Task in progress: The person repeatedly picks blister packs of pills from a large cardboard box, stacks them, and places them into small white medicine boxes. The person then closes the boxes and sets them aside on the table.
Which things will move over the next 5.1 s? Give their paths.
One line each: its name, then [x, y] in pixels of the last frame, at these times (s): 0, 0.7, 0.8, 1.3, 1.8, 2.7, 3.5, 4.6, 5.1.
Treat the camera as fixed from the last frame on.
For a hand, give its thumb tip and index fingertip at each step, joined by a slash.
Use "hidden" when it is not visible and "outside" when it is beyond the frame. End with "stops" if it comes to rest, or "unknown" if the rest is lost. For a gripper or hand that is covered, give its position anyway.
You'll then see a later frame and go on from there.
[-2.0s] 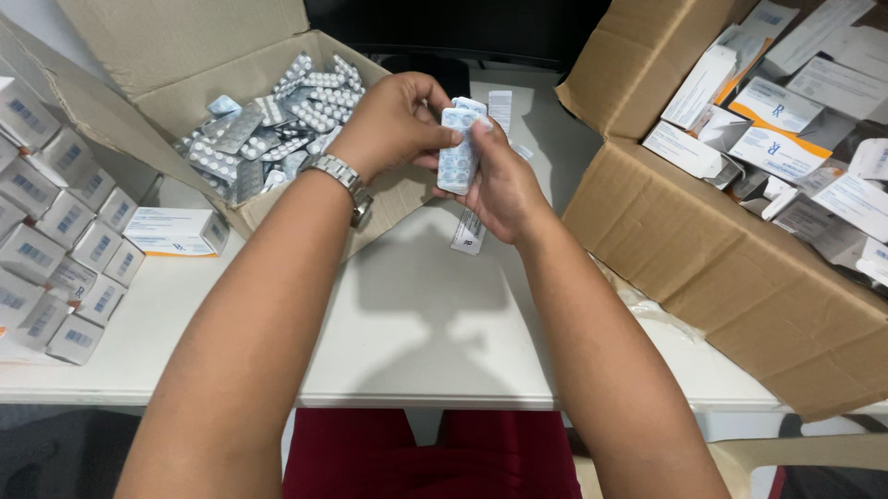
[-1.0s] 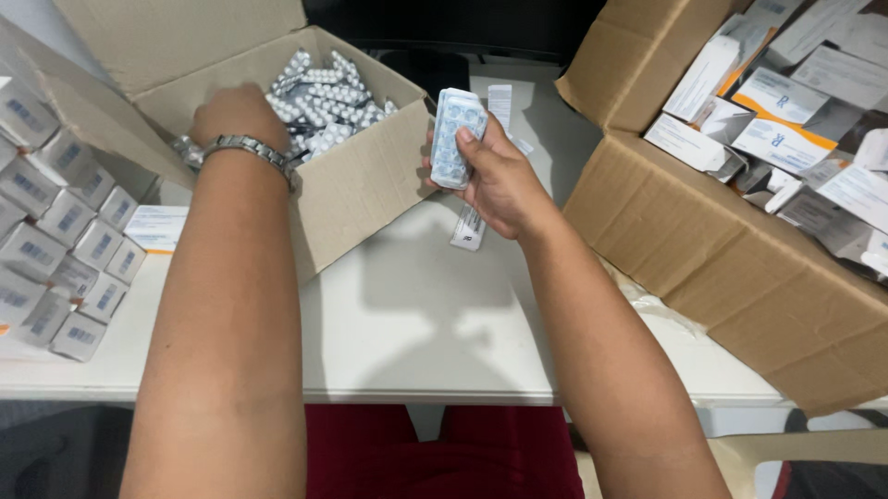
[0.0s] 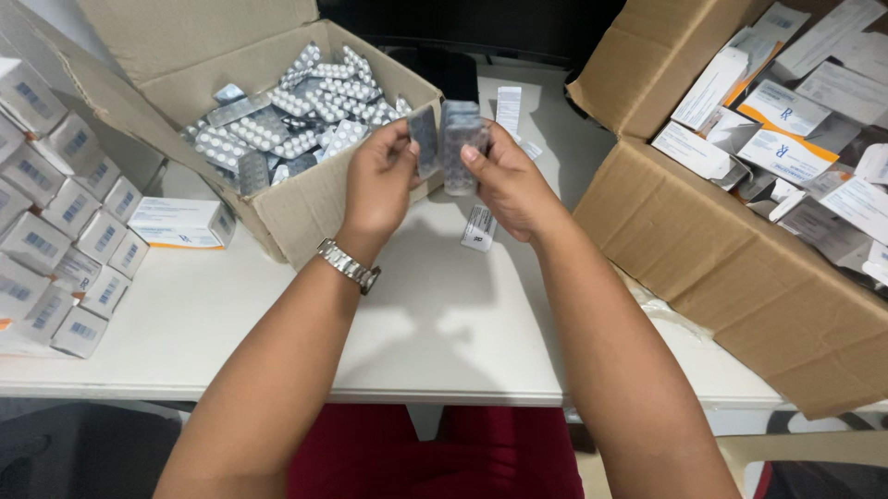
stack of silver blister packs: [462, 146] [445, 182] [449, 183] [447, 185] [442, 183] [452, 188] [470, 201] [373, 119] [332, 104]
small white and orange medicine box: [857, 207] [857, 207] [857, 207] [857, 207] [857, 207] [857, 207] [865, 147] [420, 177] [412, 212]
left hand: [418, 145]/[425, 126] [454, 213]/[426, 153] [454, 220]/[433, 149] [452, 216]/[430, 151] [445, 211]/[419, 148] [463, 223]/[457, 157] [476, 233]/[488, 169] [395, 147]/[358, 72] [362, 124]/[291, 48]
right hand: [466, 148]/[454, 129] [445, 199]/[451, 158] [449, 201]/[457, 152] [456, 213]/[453, 152] [447, 209]/[450, 156] [559, 122]/[604, 35] [843, 163]/[886, 115] [419, 200]/[412, 192] [406, 248]/[416, 216]

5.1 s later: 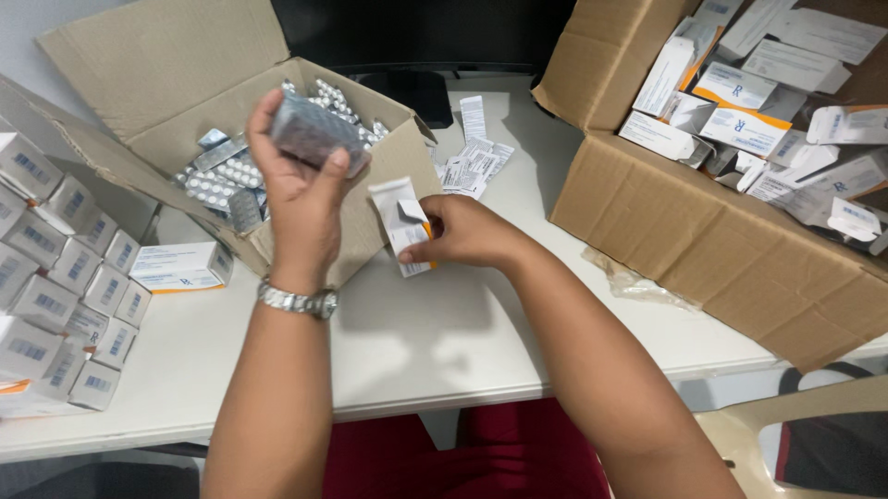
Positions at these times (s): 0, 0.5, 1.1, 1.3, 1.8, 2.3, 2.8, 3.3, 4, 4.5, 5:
stack of silver blister packs: [318, 136] [370, 164] [353, 156] [359, 160] [371, 173] [376, 180] [362, 170] [391, 184] [398, 187] [403, 191] [406, 204]
small white and orange medicine box: [405, 229] [400, 237] [404, 238] [412, 229] [409, 244] [424, 239] [419, 239] [411, 244] stops
left hand: [348, 151]/[273, 90] [384, 193]/[356, 115] [373, 183]/[339, 109] [374, 187]/[344, 114] [384, 194]/[361, 128] [393, 200]/[376, 135] [377, 192]/[352, 125] [403, 212]/[384, 146] [410, 210]/[397, 152] [412, 224]/[398, 136] [398, 193]/[399, 157]
right hand: [404, 263]/[409, 232] [397, 255]/[396, 203] [415, 196]/[399, 188] [421, 193]/[422, 174] [407, 212]/[411, 185] [432, 193]/[420, 186] [406, 207]/[412, 182] [408, 249]/[412, 189] [407, 248]/[413, 191] [405, 250]/[412, 198] [406, 250]/[410, 191]

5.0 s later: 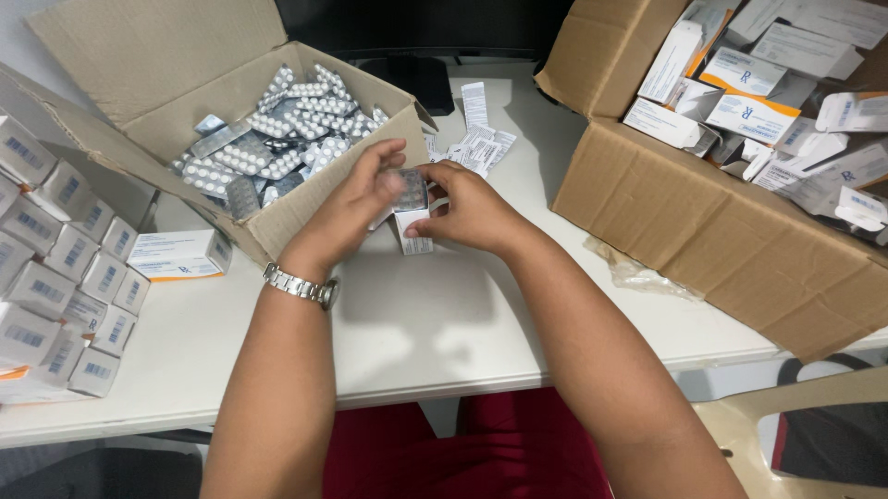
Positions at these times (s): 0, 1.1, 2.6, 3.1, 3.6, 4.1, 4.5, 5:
stack of silver blister packs: [408, 191] [416, 196] [426, 212] [431, 215] [433, 211] [435, 207] [436, 201] hidden
small white and orange medicine box: [413, 230] [415, 221] [418, 222] [420, 225] [426, 226] [433, 221] [441, 223] [447, 214]
folded paper leaflet: hidden [470, 231] [464, 157] [442, 189] [426, 200] hidden hidden hidden
left hand: [400, 180]/[401, 143] [412, 202]/[404, 193] [414, 235]/[420, 189] [415, 238]/[422, 190] [423, 240]/[416, 172] [423, 243]/[416, 159] [418, 224]/[391, 141] [438, 228]/[432, 182]
right hand: [408, 238]/[412, 178] [427, 212]/[424, 174] [488, 161]/[475, 152] [459, 196]/[437, 185] [433, 197]/[425, 188] [460, 159]/[445, 148] [451, 183]/[438, 161] [457, 173]/[459, 159]

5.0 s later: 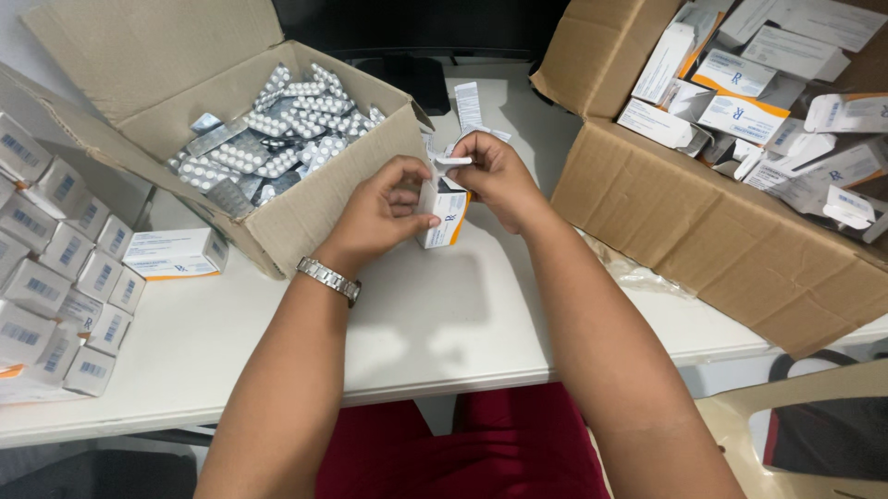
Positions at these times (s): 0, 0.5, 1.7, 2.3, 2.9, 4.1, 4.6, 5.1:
small white and orange medicine box: [443, 213] [431, 205] [437, 207] [435, 201] [393, 262] [164, 271] stops
left hand: [434, 226]/[428, 181] [420, 206]/[415, 176] [429, 206]/[431, 182] [433, 218]/[419, 175] [393, 283]/[404, 269] [309, 148]/[321, 140] [352, 133]/[329, 71] [344, 148]/[319, 77]
right hand: [452, 172]/[454, 159] [439, 179]/[434, 171] [442, 198]/[441, 184] [445, 200]/[442, 179] [444, 146]/[437, 153] [422, 190]/[420, 178] [404, 213]/[400, 200] [404, 218]/[401, 205]

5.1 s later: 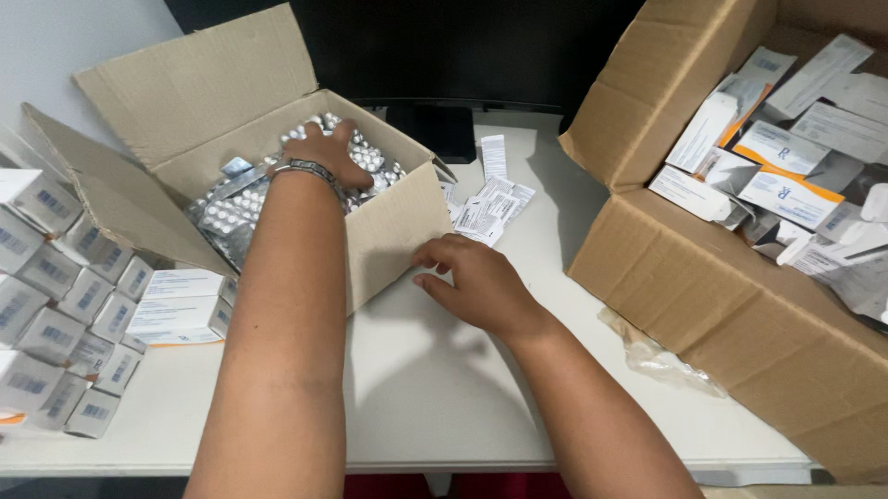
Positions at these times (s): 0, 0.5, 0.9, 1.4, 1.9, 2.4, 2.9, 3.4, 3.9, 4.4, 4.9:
bunch of silver blister packs: hidden hidden [353, 152] [351, 149] [292, 94] [448, 185] [456, 255] [442, 246] [436, 232] [444, 219] [446, 213]
silver blister pack: hidden hidden hidden hidden hidden hidden hidden [486, 283] [493, 305] stops
left hand: [368, 192]/[351, 122] [366, 186]/[345, 134] [355, 177]/[347, 138] [330, 174]/[340, 145] [302, 85]/[290, 43] [426, 177]/[426, 110] [452, 270]/[446, 215] [449, 247]/[449, 233] [427, 213]/[445, 215] [422, 221]/[443, 196] [416, 212]/[434, 183]
right hand: [416, 279]/[415, 264] [417, 281]/[416, 266] [419, 284]/[416, 267] [418, 286]/[415, 269] [421, 283]/[416, 268] [525, 186]/[513, 190] [478, 312]/[480, 265] [471, 272]/[476, 218] [447, 241]/[449, 207] [469, 221]/[478, 178] [483, 217]/[497, 171]

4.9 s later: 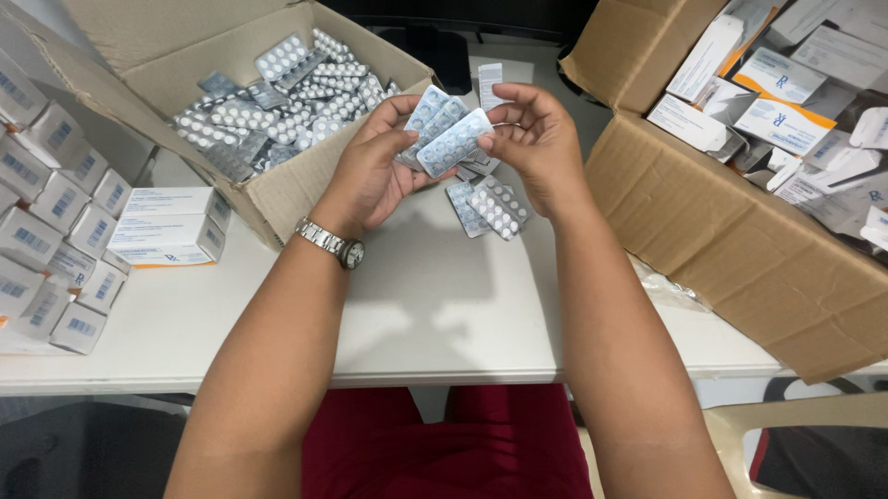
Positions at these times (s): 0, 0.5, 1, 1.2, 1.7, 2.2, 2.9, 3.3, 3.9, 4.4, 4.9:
bunch of silver blister packs: [443, 134] [446, 137] [437, 116] [424, 119] [430, 118] [444, 117] [445, 125] [433, 151] [405, 145] [408, 155] [416, 159]
silver blister pack: [499, 208] [499, 208] [499, 208] [499, 208] [499, 208] [499, 208] [499, 208] [499, 208] [489, 197] [490, 183] [449, 160]
left hand: [412, 130]/[430, 101] [422, 135]/[442, 109] [401, 119]/[409, 84] [404, 119]/[407, 84] [406, 128]/[403, 89] [431, 125]/[432, 100] [436, 128]/[437, 104] [439, 130]/[440, 98] [397, 103]/[418, 104] [404, 112]/[423, 114] [394, 109]/[432, 118]
right hand: [481, 140]/[496, 90] [475, 141]/[488, 91] [481, 141]/[478, 109] [453, 156]/[462, 155] [449, 146]/[454, 136] [452, 142]/[450, 147] [449, 138]/[435, 140] [445, 170]/[439, 173] [483, 208]/[479, 183] [491, 167]/[489, 154] [465, 143]/[462, 136]

